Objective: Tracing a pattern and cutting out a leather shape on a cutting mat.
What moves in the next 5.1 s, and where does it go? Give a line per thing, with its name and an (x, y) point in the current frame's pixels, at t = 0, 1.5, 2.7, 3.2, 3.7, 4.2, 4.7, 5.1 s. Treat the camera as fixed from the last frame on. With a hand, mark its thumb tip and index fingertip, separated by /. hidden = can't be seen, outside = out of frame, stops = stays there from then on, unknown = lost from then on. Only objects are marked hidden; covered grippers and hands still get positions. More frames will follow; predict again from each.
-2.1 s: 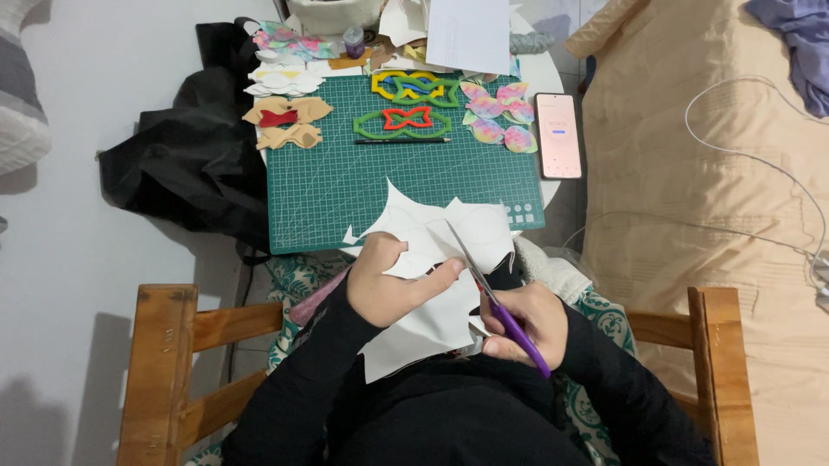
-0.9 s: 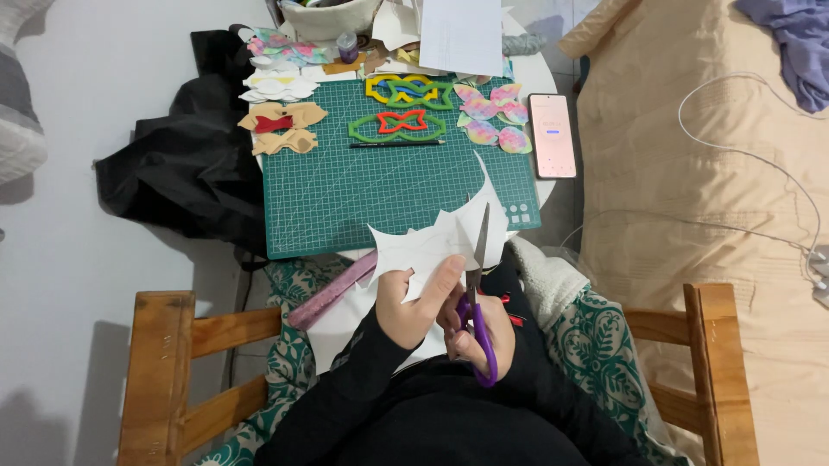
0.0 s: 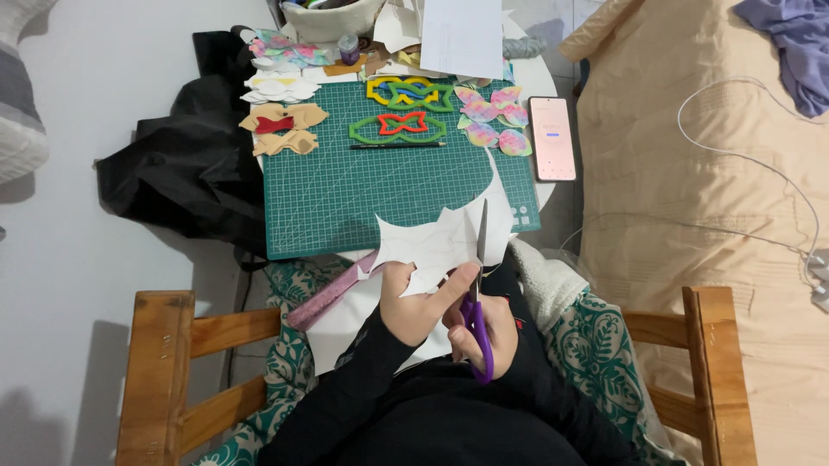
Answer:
jagged white leather piece with traced patterns: (451, 238) (469, 215) (479, 217) (481, 219) (485, 222) (496, 231) (498, 233) (497, 238)
left hand: (472, 267)/(456, 289) (451, 237)/(446, 250) (463, 249)/(460, 259) (460, 246)/(458, 266) (459, 255)/(453, 276) (463, 256)/(465, 270) (458, 258)/(461, 275) (458, 263)/(461, 280)
right hand: (451, 326)/(460, 337) (466, 334)/(463, 329) (468, 333)/(470, 329) (469, 339)/(473, 336) (473, 344)/(480, 339) (474, 353)/(479, 331) (475, 349)/(493, 333) (476, 349)/(490, 331)

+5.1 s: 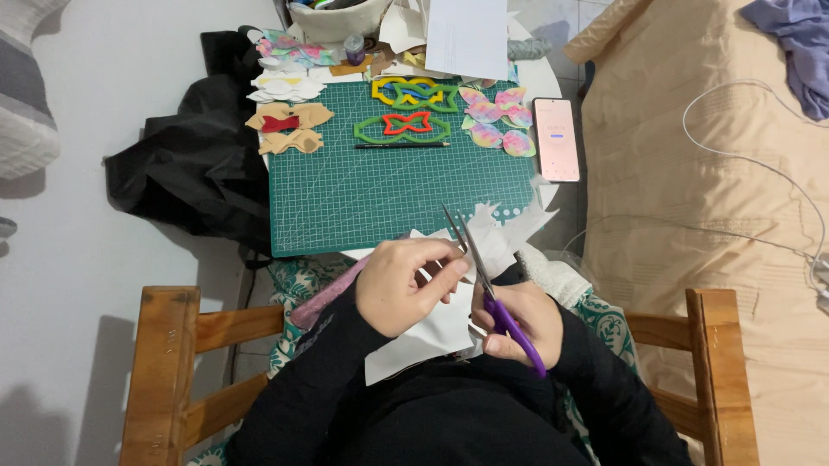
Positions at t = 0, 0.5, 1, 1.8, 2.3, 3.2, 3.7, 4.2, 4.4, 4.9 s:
purple-handled scissors: (490, 295) (490, 294) (483, 291) (473, 291) stops
left hand: (462, 262)/(465, 278) (463, 261)/(463, 280) (463, 248)/(461, 249) (464, 255)/(459, 257) (464, 256)/(459, 260) (460, 246)/(454, 258) (455, 245)/(450, 257) (464, 246)/(457, 256) (466, 245)/(459, 254) (455, 235)/(453, 254)
right hand: (479, 348)/(493, 330) (475, 346)/(494, 333) (464, 345)/(481, 330) (453, 340)/(464, 327) (452, 340)/(467, 329) (451, 340)/(452, 322) (449, 336)/(459, 333) (455, 327)/(461, 320) (454, 334)/(464, 330) (456, 345)/(460, 325)

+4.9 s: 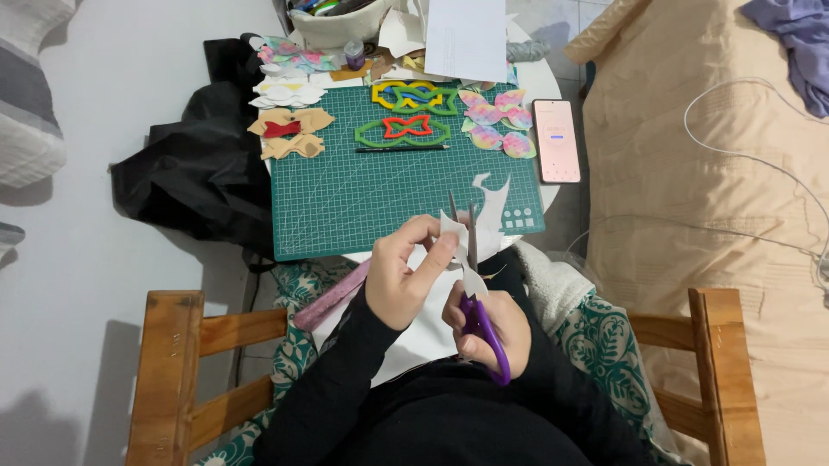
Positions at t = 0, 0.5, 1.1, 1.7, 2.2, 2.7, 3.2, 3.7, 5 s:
purple-handled scissors: (471, 290) (473, 282) (479, 285) (465, 252) (451, 191) (479, 180) (497, 252) (470, 278) (476, 283)
jagged white leather piece with traced patterns: (488, 229) (495, 236) (495, 243) (475, 218) (434, 183) (445, 187) stops
small pink and white bow cutout: hidden hidden hidden (437, 208) (400, 168) (425, 204) (431, 216) (433, 233) (441, 240)
left hand: (452, 236)/(450, 255) (457, 244)/(446, 265) (454, 245)/(443, 264) (444, 212)/(434, 229) (409, 174)/(402, 181) (436, 204)/(434, 206) (442, 215)/(440, 211) (452, 233)/(448, 230) (456, 242)/(449, 237)
right hand: (454, 345)/(459, 325) (466, 340)/(461, 324) (460, 334)/(475, 334) (448, 282)/(461, 298) (435, 206)/(445, 229) (448, 207)/(449, 202) (476, 282)/(470, 280) (455, 329)/(464, 307) (455, 328)/(478, 322)

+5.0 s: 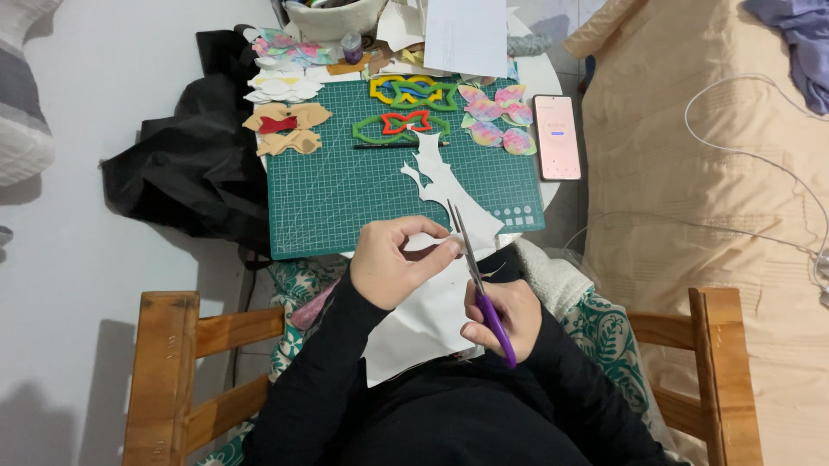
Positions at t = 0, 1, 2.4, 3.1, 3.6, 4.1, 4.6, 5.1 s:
purple-handled scissors: (478, 285) (479, 285) (505, 285) (512, 156) (549, 178) (561, 213) (550, 229) (535, 223)
jagged white leather piece with traced patterns: (446, 188) (446, 188) (446, 188) (446, 188) (456, 200) (459, 215) (476, 206) (480, 211)
small pink and white bow cutout: (443, 242) (469, 247) (462, 295) (498, 217) (519, 170) stops
left hand: (458, 244)/(451, 239) (474, 245)/(470, 246) (457, 289)/(456, 288) (426, 232)/(425, 222) (453, 172)/(456, 170) (435, 188)/(437, 186) (466, 207)/(460, 180) (475, 243)/(455, 201)
right hand: (456, 330)/(479, 324) (450, 318)/(460, 321) (462, 304)/(468, 295) (530, 178)/(531, 171) (530, 200)/(534, 186) (534, 234)/(537, 223) (511, 251)/(516, 240) (488, 248)/(499, 260)

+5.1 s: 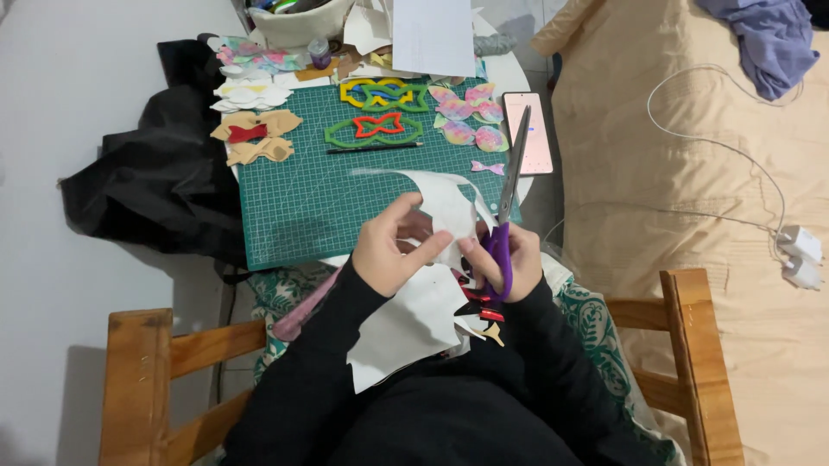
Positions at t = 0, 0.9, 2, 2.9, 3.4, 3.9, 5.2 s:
purple-handled scissors: (504, 216) (505, 285) (464, 291) stops
jagged white leather piece with traced patterns: (447, 207) (430, 189) (429, 193) (431, 194) (435, 200) (435, 201) (442, 206)
left hand: (446, 239)/(424, 199) (440, 238)/(401, 186) (441, 245)/(404, 193) (438, 248)/(409, 190) (441, 255)/(411, 195) (436, 260)/(410, 197) (441, 266)/(421, 202)
right hand: (460, 244)/(472, 255) (490, 309)/(468, 317) (440, 331)/(448, 318) (446, 335)/(453, 322) (447, 338)/(451, 320) (451, 344)/(462, 329) (458, 343)/(467, 322)

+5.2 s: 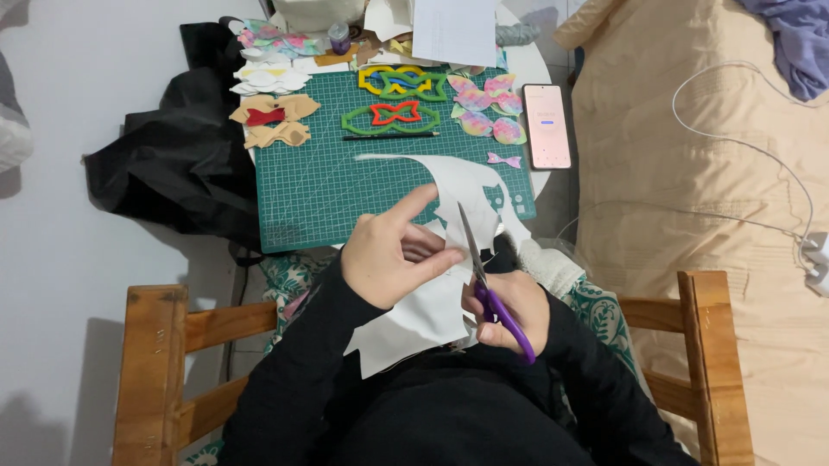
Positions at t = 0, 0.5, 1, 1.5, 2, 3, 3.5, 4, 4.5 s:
jagged white leather piece with traced patterns: (464, 197) (467, 197) (460, 192) (453, 195) (451, 201) (430, 197) stops
left hand: (459, 258)/(441, 193) (457, 259)/(444, 192) (456, 245)/(433, 184) (457, 250)/(430, 190) (457, 251)/(428, 196) (471, 244)/(430, 209) (461, 244)/(429, 219) (457, 247)/(428, 214) (458, 239)/(419, 192)
right hand: (472, 335)/(480, 315) (471, 334)/(487, 320) (465, 335)/(476, 326) (457, 332)/(461, 317) (457, 328)/(468, 321) (468, 335)/(460, 320) (461, 327)/(465, 325) (467, 325)/(467, 322) (467, 334)/(473, 331)

